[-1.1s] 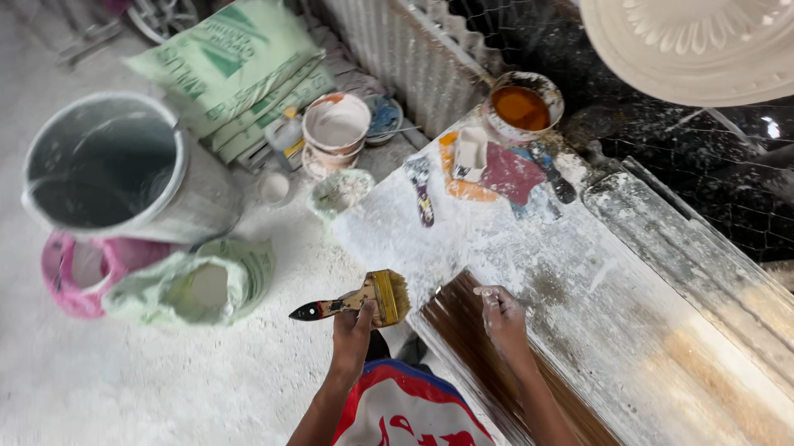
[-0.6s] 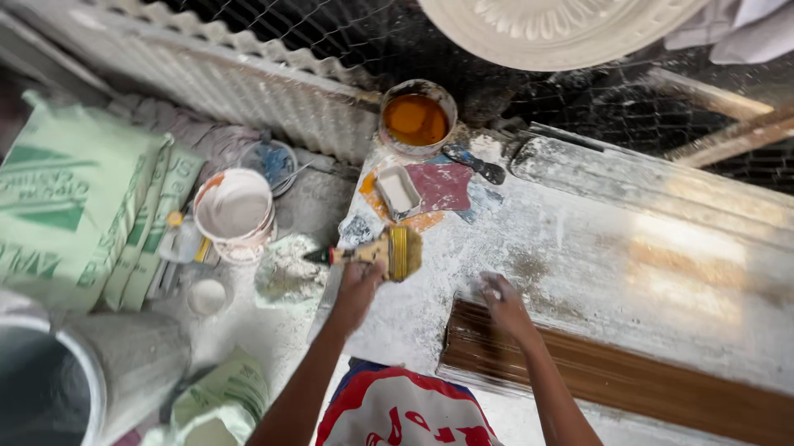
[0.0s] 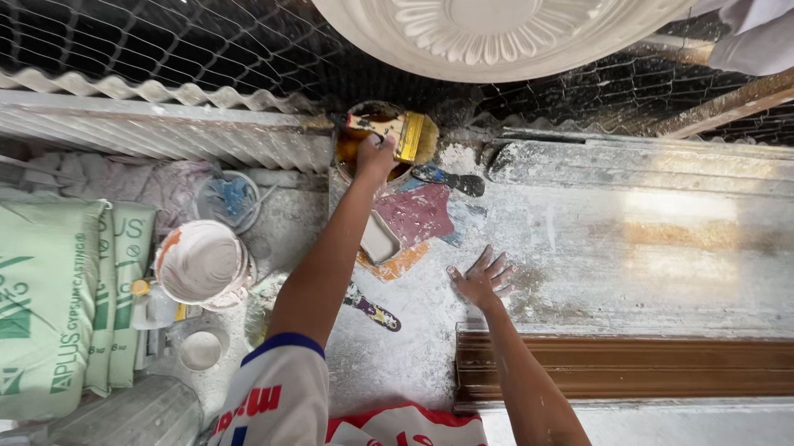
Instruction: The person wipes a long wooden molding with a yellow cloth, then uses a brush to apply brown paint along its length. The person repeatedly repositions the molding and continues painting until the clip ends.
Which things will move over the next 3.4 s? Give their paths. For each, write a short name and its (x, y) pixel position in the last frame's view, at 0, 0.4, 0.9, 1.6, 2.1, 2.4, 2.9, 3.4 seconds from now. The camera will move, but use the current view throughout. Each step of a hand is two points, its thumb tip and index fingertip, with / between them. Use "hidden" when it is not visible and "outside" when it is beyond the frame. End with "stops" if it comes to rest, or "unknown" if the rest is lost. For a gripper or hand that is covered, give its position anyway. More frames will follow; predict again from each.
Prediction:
putty knife with purple handle: (370, 308) (370, 308) (360, 297) (332, 317) (368, 247) (357, 233) stops
small white rectangular container: (377, 238) (377, 238) (377, 238) (379, 236) (414, 215) (387, 211) stops
white and orange plaster bucket: (201, 264) (201, 264) (201, 264) (201, 264) (201, 264) (201, 264) (201, 264) (173, 223)
left hand: (391, 139)/(389, 140) (390, 161)/(376, 147) (405, 313)/(392, 299) (373, 341)/(364, 324) (400, 275)/(393, 256) (384, 289)/(369, 262) (225, 297)/(229, 300) (209, 253)/(214, 253)
right hand: (446, 270)/(492, 249) (455, 268)/(500, 244) (457, 262)/(501, 237) (406, 247)/(406, 239) (442, 223)/(442, 216) (399, 244)/(391, 232) (318, 289)/(311, 271) (309, 320)/(309, 313)

